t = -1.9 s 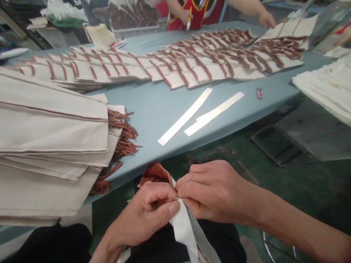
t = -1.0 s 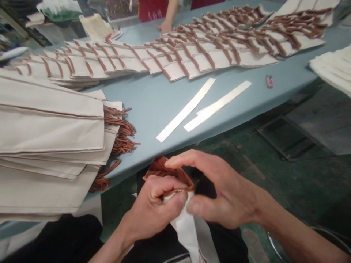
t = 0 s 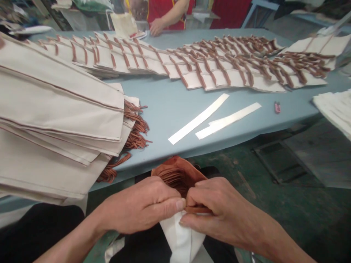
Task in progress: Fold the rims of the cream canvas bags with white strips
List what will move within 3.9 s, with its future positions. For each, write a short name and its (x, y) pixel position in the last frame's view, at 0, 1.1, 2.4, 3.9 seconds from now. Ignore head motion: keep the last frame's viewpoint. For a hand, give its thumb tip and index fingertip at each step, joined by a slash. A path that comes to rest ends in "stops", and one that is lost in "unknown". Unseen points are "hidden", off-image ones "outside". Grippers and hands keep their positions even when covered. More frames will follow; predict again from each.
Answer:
cream canvas bag with brown trim: (180, 216) (185, 227) (193, 213) (189, 207)
white strip: (182, 241) (188, 253) (196, 211) (192, 203)
left hand: (190, 201)/(162, 212) (190, 228)/(172, 238) (176, 180)/(164, 202) (175, 179)/(162, 201)
right hand: (186, 214)/(201, 221) (194, 224)/(198, 242) (213, 211)/(211, 223) (240, 205)/(237, 202)

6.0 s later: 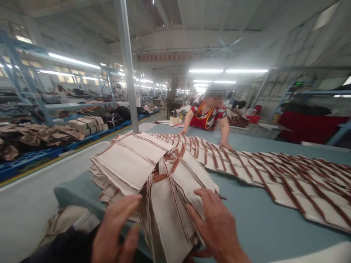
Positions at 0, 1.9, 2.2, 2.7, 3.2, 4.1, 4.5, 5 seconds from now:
cream canvas bag with brown trim: (173, 205) outside outside outside outside outside outside outside
left hand: (131, 218)/(136, 202) outside outside outside outside outside outside outside

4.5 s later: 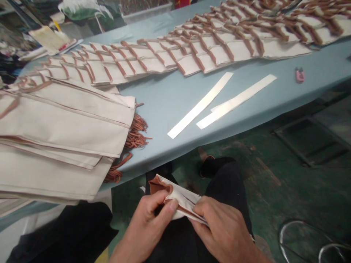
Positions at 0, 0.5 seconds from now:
cream canvas bag with brown trim: (181, 203) (174, 193)
left hand: (177, 200)/(175, 218) (173, 203)/(177, 210)
right hand: (195, 209)/(198, 223) (177, 201)/(187, 209)

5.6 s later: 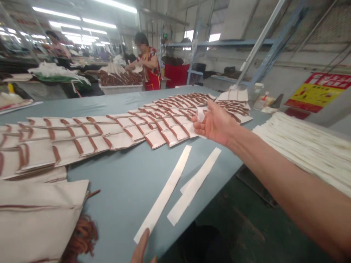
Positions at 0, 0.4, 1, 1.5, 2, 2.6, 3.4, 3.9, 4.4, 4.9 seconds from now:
white strip: (201, 115) hidden hidden outside hidden outside outside outside outside outside

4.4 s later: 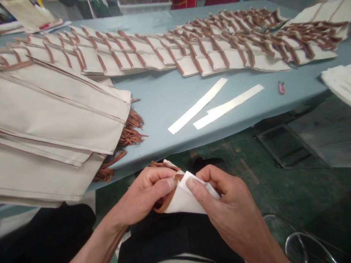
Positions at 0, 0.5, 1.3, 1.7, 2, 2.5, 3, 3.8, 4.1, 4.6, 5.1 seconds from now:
cream canvas bag with brown trim: (178, 197) (179, 194) (175, 191) (175, 189) (175, 190) (176, 192) (175, 195) (185, 219) (183, 218) (181, 217) (179, 221)
white strip: (195, 184) (193, 180) (190, 179) (189, 180) (188, 180) (187, 181) (189, 187) (204, 220) (198, 221) (202, 229) (194, 248)
left hand: (178, 179)/(179, 195) (179, 177)/(181, 191) (176, 176)/(167, 195) (176, 177)/(167, 197) (174, 181)/(167, 196) (176, 183)/(168, 196) (176, 190)/(172, 203) (184, 192)/(176, 210) (184, 190)/(172, 204) (189, 186)/(188, 197) (173, 191)/(167, 210)
right hand: (190, 179)/(199, 198) (188, 175)/(194, 190) (182, 173)/(190, 185) (184, 174)/(189, 181) (180, 176)/(187, 182) (179, 176)/(188, 181) (185, 182)/(189, 183) (180, 194)/(192, 199) (179, 185)/(188, 197) (205, 178)/(197, 171) (170, 216)/(184, 205)

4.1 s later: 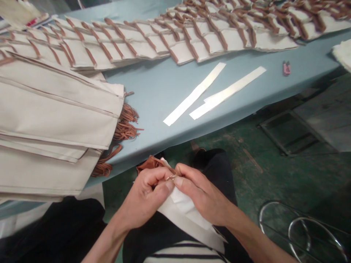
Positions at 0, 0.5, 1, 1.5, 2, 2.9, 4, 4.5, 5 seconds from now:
cream canvas bag with brown trim: (180, 208) (177, 210) (173, 219) (175, 208) (173, 204) (176, 211) (177, 205) (175, 208) (173, 209)
white strip: (192, 210) (194, 218) (185, 236) (181, 229) (180, 224) (192, 237) (191, 225) (188, 230) (187, 232)
left hand: (178, 180)/(167, 195) (180, 176)/(181, 187) (165, 182)/(159, 200) (160, 197)/(174, 196) (159, 199)/(176, 191) (171, 208)/(162, 226) (171, 188)/(163, 208) (157, 185)/(159, 201) (161, 185)/(162, 197)
right hand: (174, 176)/(183, 187) (194, 167)/(186, 160) (161, 206)/(175, 195) (184, 201)/(196, 201) (169, 189)/(199, 198) (195, 203)/(197, 219) (190, 188)/(193, 200) (185, 189)/(185, 199) (184, 187)/(183, 198)

